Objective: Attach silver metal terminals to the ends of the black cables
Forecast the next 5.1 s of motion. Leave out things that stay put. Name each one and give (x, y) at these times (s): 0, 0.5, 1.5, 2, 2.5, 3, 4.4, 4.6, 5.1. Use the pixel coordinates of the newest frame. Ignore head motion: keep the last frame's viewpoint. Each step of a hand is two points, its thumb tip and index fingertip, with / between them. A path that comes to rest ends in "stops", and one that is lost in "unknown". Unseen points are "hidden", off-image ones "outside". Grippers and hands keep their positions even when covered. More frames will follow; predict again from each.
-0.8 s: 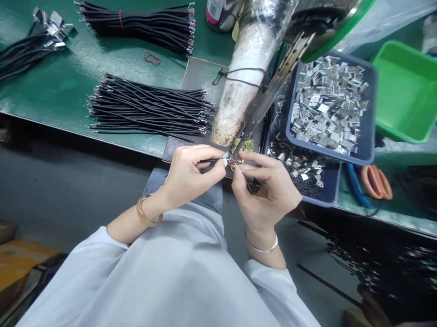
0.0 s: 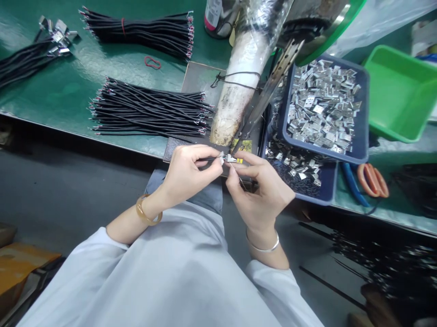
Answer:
black cable: (206, 160) (202, 169) (203, 165) (200, 179) (205, 185) (205, 176) (172, 186) (168, 187) (202, 175)
silver metal terminal: (231, 159) (230, 164) (231, 159) (235, 183) (242, 182) (237, 164) (239, 170) (242, 175) (233, 173)
left hand: (219, 160)/(227, 164) (225, 169)/(220, 171) (223, 162)/(228, 164) (229, 180)/(224, 188) (233, 190)/(233, 194) (226, 173)/(231, 177) (225, 182)/(235, 182) (230, 186)/(234, 185) (221, 173)/(226, 179)

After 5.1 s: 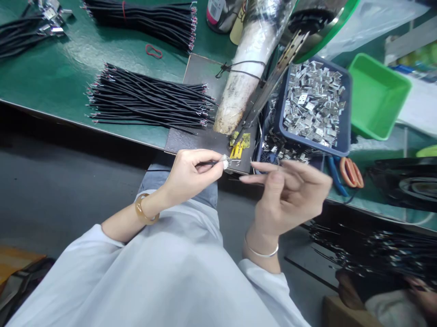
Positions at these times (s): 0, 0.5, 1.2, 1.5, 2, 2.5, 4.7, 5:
black cable: (203, 164) (210, 151) (210, 154) (168, 165) (218, 185) (207, 173) (212, 166) (210, 164)
silver metal terminal: (234, 163) (235, 152) (233, 154) hidden hidden hidden hidden hidden
silver metal terminal: hidden hidden hidden hidden hidden hidden (276, 163) (233, 165)
thin silver solder wire: hidden hidden hidden hidden (245, 165) (245, 167) (279, 123) (257, 142)
left hand: (223, 163)/(226, 169) (226, 149)/(230, 156) (222, 152)/(229, 159) (222, 184)/(219, 195) (222, 224)/(218, 232) (230, 174)/(230, 177) (258, 174)/(226, 168) (248, 170)/(223, 167)
right hand: (266, 170)/(273, 164) (238, 157)/(238, 161) (234, 159)/(236, 165) (252, 164)/(257, 171) (213, 188)/(223, 200) (225, 185)/(224, 193) (265, 163)/(275, 166) (236, 171)/(237, 172)

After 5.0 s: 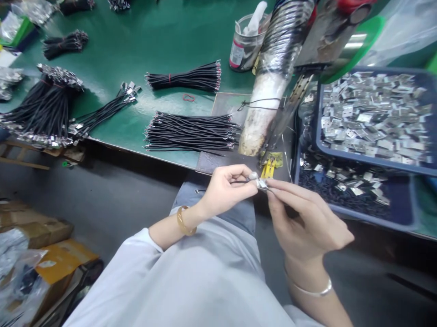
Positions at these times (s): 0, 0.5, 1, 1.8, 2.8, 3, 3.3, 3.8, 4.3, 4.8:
black cable: (239, 182) (237, 175) (239, 166) (239, 169) (236, 177) (238, 173) (240, 169) (245, 188) (232, 183) (231, 180)
silver metal terminal: (262, 183) (263, 175) (268, 164) (266, 167) (264, 173) (263, 171) (266, 166) (270, 181) (269, 180) (260, 178)
thin silver solder wire: (287, 162) (290, 150) hidden hidden hidden hidden hidden hidden hidden hidden
left hand: (279, 188)/(253, 186) (263, 179)/(254, 187) (267, 167)/(261, 175) (258, 169)/(263, 174) (256, 174)/(257, 179) (255, 173)/(261, 178) (255, 168)/(261, 173) (260, 183)/(265, 188) (269, 185)/(254, 198) (251, 181)/(252, 186)
right hand: (267, 190)/(266, 190) (267, 184)/(270, 189) (268, 175)/(268, 185) (265, 175)/(265, 180) (268, 176)/(268, 180) (265, 176)/(265, 180) (265, 171)/(265, 177) (275, 172)/(281, 178) (259, 187)/(258, 186) (307, 189)/(319, 180)

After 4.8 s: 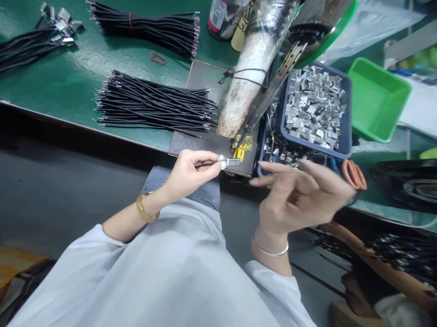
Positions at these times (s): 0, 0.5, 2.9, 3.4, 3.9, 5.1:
black cable: (205, 164) (215, 156) outside hidden hidden hidden
black cable: hidden hidden hidden (149, 122) hidden (206, 166)
silver metal terminal: (233, 162) (238, 152) (65, 29) hidden hidden hidden
thin silver solder wire: hidden hidden hidden (299, 96) (300, 107) (301, 113)
left hand: (225, 164)/(225, 170) (226, 151)/(229, 159) (82, 21)/(60, 15) (185, 115)/(187, 116) unknown
right hand: (274, 172)/(289, 163) (238, 159)/(239, 164) unknown

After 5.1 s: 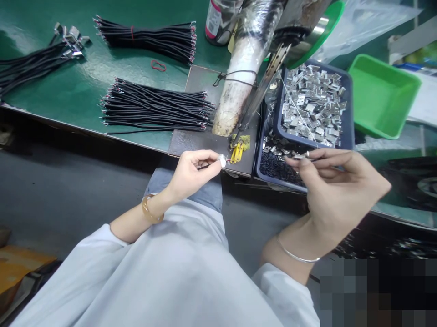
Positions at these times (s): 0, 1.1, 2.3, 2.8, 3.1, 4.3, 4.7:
black cable: (203, 165) (206, 170) (209, 149) (209, 157) (208, 156) stops
silver metal terminal: (300, 156) (235, 155) (239, 144) (236, 152) (236, 153) (236, 150) (233, 153)
left hand: (231, 165)/(223, 168) (239, 176)/(230, 178) (231, 150)/(226, 157) (227, 156)/(228, 163) (227, 155)/(230, 165) (225, 151)/(231, 157) (223, 154)/(229, 158)
right hand: (295, 157)/(307, 169) (242, 165)/(238, 166) (234, 156)/(232, 162) (235, 160)/(235, 166) (234, 158)/(237, 162) (233, 154)/(236, 163) (231, 156)/(233, 165)

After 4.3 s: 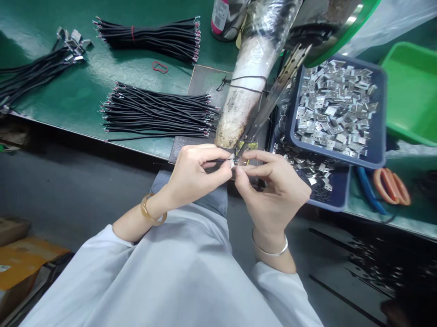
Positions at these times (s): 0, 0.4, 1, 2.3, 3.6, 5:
black cable: (214, 162) (211, 163) (210, 163) (206, 185) (215, 184) (212, 168)
silver metal terminal: (240, 162) (238, 164) (237, 164) (242, 195) (246, 173) (239, 169)
thin silver solder wire: hidden hidden hidden (313, 111) (262, 142) hidden
left hand: (228, 162)/(235, 169) (226, 165)/(233, 170) (230, 166)/(233, 174) (236, 192)/(228, 195) (229, 181)/(223, 193) (228, 168)/(234, 171)
right hand: (238, 166)/(240, 177) (235, 168)/(237, 179) (236, 171)/(237, 183) (297, 170)/(298, 171) (246, 177)/(238, 187) (241, 172)/(240, 176)

